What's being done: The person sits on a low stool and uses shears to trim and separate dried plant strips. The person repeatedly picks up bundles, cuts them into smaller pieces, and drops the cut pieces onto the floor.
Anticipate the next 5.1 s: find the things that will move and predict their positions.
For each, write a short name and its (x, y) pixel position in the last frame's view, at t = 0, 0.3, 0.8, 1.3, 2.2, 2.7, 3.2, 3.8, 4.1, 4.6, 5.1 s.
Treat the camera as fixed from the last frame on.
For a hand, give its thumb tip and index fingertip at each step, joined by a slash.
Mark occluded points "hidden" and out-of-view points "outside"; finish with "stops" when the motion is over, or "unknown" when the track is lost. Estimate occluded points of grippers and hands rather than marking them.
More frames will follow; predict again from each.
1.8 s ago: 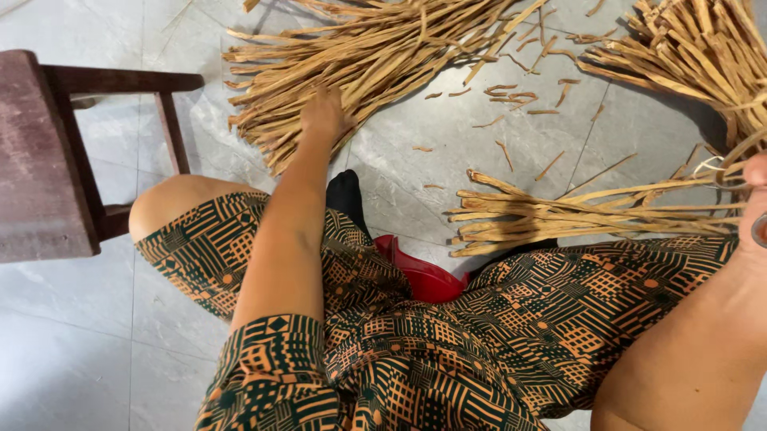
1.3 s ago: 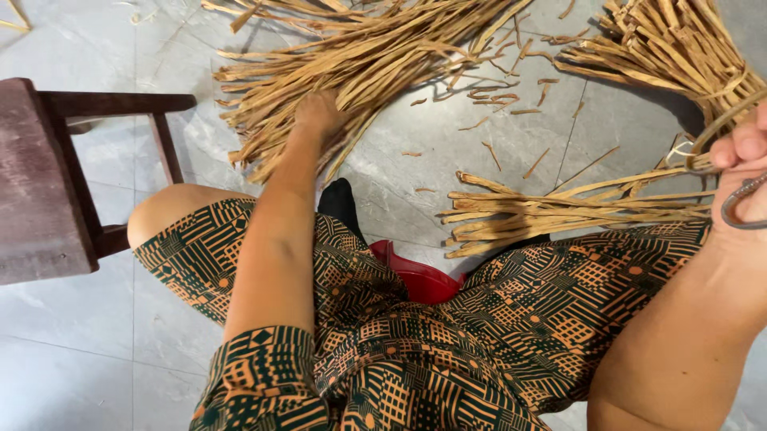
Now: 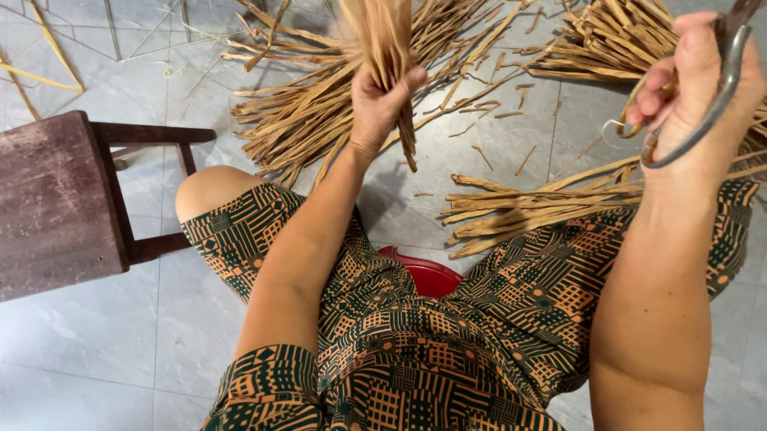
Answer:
large metal shears: (717, 72) (730, 74) (734, 82) (513, 125) (448, 204) (504, 133) (510, 128) (504, 120) (505, 122) (592, 86) (571, 108)
handful of dried plant strips: (386, 66) (404, 94) (399, 67) (419, 59) (390, 58) (393, 48) (445, 55) (456, 60) (460, 65) (409, 64) (398, 74)
left hand: (417, 77)/(410, 68) (430, 98)/(422, 91) (409, 60)/(420, 63) (421, 9)/(432, 29) outside (438, 20)/outside (483, 76)/(459, 48) (463, 87)/(452, 61) (464, 96)/(452, 62) (435, 45)/(455, 57) (400, 38)/(438, 67)
right hand: (696, 39)/(682, 43) (714, 36)/(696, 46) (718, 37)/(698, 42) (472, 131)/(504, 90) (419, 211)/(429, 186) (476, 163)/(490, 106) (478, 158)/(493, 111) (478, 154)/(508, 99) (480, 150)/(510, 102) (546, 117)/(550, 97) (544, 119)/(536, 104)

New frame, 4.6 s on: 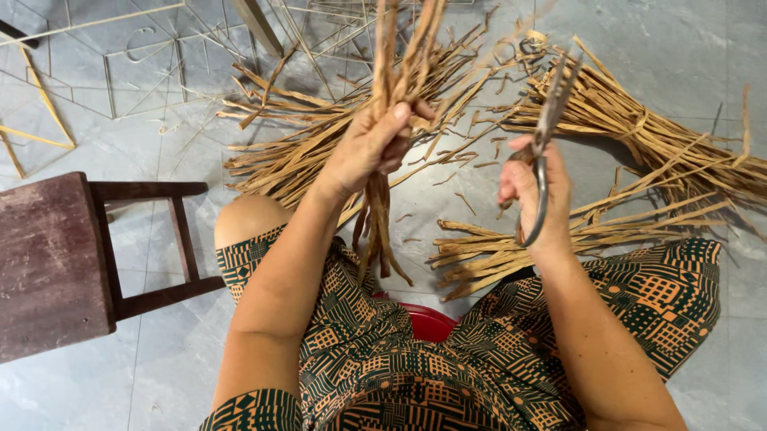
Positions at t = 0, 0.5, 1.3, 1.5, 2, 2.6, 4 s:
large metal shears: (542, 141) (527, 158) (528, 140) (525, 143) (541, 142) (574, 143) (536, 159)
handful of dried plant strips: (386, 126) (376, 135) (389, 129) (385, 130) (384, 132) (408, 142) (397, 145)
left hand: (406, 111)/(425, 119) (376, 108)/(410, 129) (399, 107)/(428, 134) (405, 114)/(426, 134) (404, 124)/(415, 137) (421, 153)/(419, 150) (411, 156)/(408, 155)
right hand: (506, 167)/(509, 150) (505, 168)/(498, 155) (509, 152)/(505, 154) (506, 155)/(504, 154) (517, 157)/(517, 151) (537, 162)/(554, 139) (515, 180)/(520, 161)

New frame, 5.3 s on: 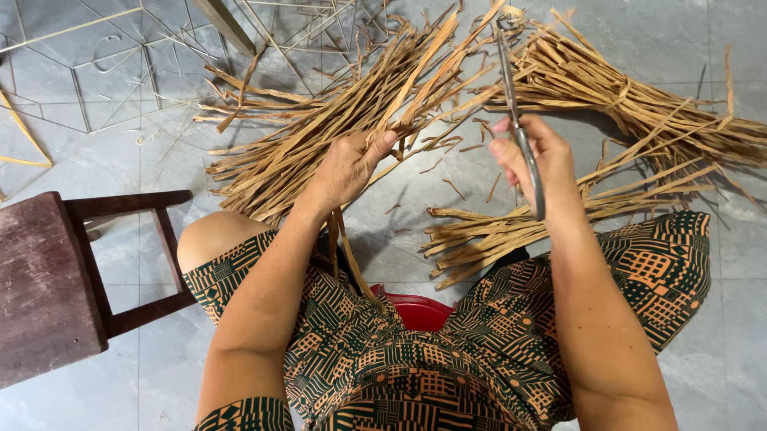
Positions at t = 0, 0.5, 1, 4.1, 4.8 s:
large metal shears: (518, 123) (556, 118) (432, 161) (659, 187) (658, 163)
handful of dried plant strips: hidden hidden hidden (317, 171) (281, 143)
left hand: (392, 138)/(382, 151) (405, 139)/(404, 124) (414, 96)/(411, 89) (327, 183)/(313, 174) (285, 145)/(281, 129)
right hand: (490, 145)/(497, 132) (518, 128)/(530, 110) (402, 195)/(419, 154) (700, 178)/(689, 178) (693, 141)/(677, 135)

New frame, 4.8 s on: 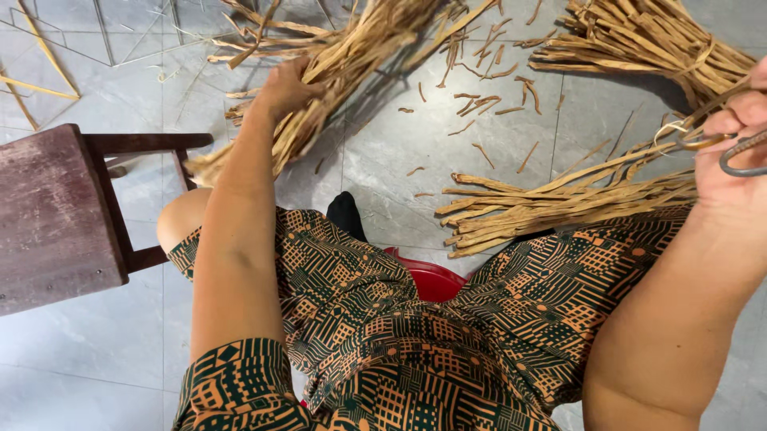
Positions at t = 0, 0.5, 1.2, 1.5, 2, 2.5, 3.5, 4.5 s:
large metal shears: (737, 132) (730, 128) (709, 91) (708, 96) (724, 101) (674, 89) (464, 139) (570, 107)
handful of dried plant strips: (318, 84) (305, 70) (332, 41) (360, 50) (372, 51) (357, 45) (417, 41) (406, 39)
left hand: (322, 86)/(319, 69) (334, 67)/(325, 50) (345, 11)/(340, 8) (385, 41)/(368, 25) (394, 52)/(393, 43) outside/(365, 2) outside (442, 7)/(458, 35)
right hand: outside outside/(750, 93) (699, 71)/(685, 70) (705, 68)/(687, 68) (721, 72)/(702, 72) (649, 66)/(650, 65) (432, 167)/(446, 144) (530, 132)/(551, 93)

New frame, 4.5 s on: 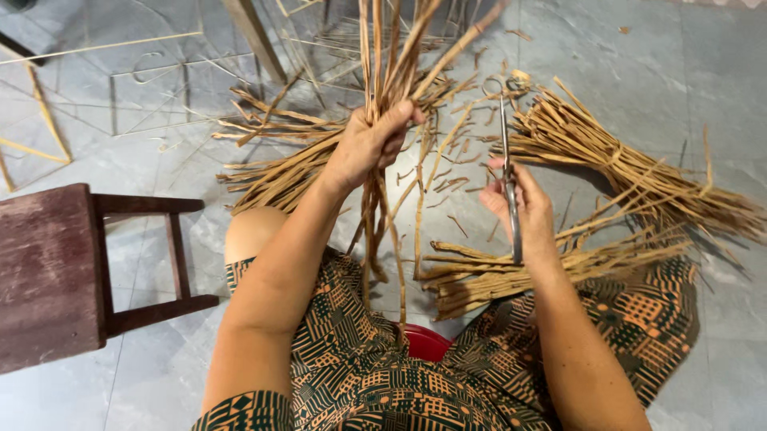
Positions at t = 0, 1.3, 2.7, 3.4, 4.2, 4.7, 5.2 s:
large metal shears: (508, 177) (536, 175) (528, 174) (520, 182) (519, 186) (519, 187) (513, 186)
handful of dried plant strips: (381, 126) (410, 141) (410, 150) (420, 158) stops
left hand: (408, 106)/(420, 124) (432, 142)/(415, 168) (435, 161)/(443, 157) (435, 176)/(445, 166) (438, 166)/(424, 186) (439, 166)/(420, 190) (438, 168)/(435, 166)
right hand: (480, 196)/(492, 167) (500, 197)/(521, 166) (496, 192)/(515, 169) (496, 202)/(521, 171) (493, 204)/(516, 174) (493, 203)/(511, 180) (488, 205)/(505, 184)

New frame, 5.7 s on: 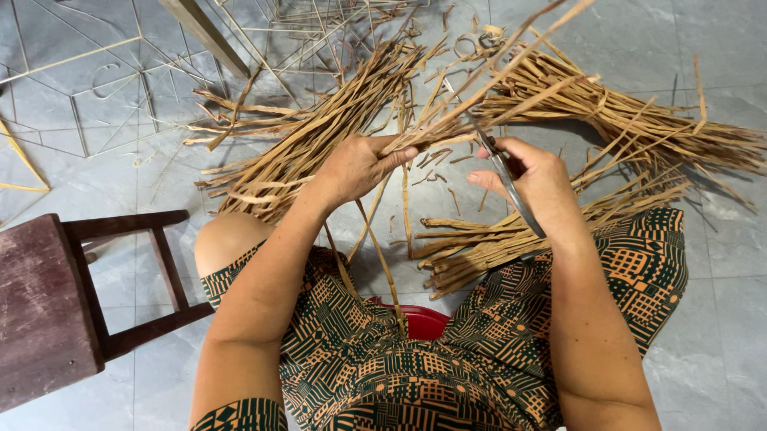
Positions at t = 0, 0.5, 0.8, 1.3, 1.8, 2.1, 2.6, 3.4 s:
large metal shears: (493, 153) (563, 130) (529, 128) (533, 130) (514, 134) (514, 132) (598, 112) (566, 119)
handful of dried plant strips: (395, 144) (382, 129) (386, 134) (378, 134) (382, 157) (382, 151) (385, 151) (346, 103)
left hand: (413, 155)/(412, 145) (388, 136)/(378, 150) (395, 149)/(381, 162) (391, 143)/(379, 140) (406, 164)/(408, 139) (403, 159)/(402, 142) (400, 162)/(399, 147) (380, 105)/(374, 97)
right hand: (470, 180)/(484, 157) (523, 135)/(539, 121) (499, 143)/(509, 129) (498, 147)/(511, 131) (485, 152)/(499, 131) (485, 152)/(499, 134) (567, 115)/(577, 101) (526, 122)/(540, 102)

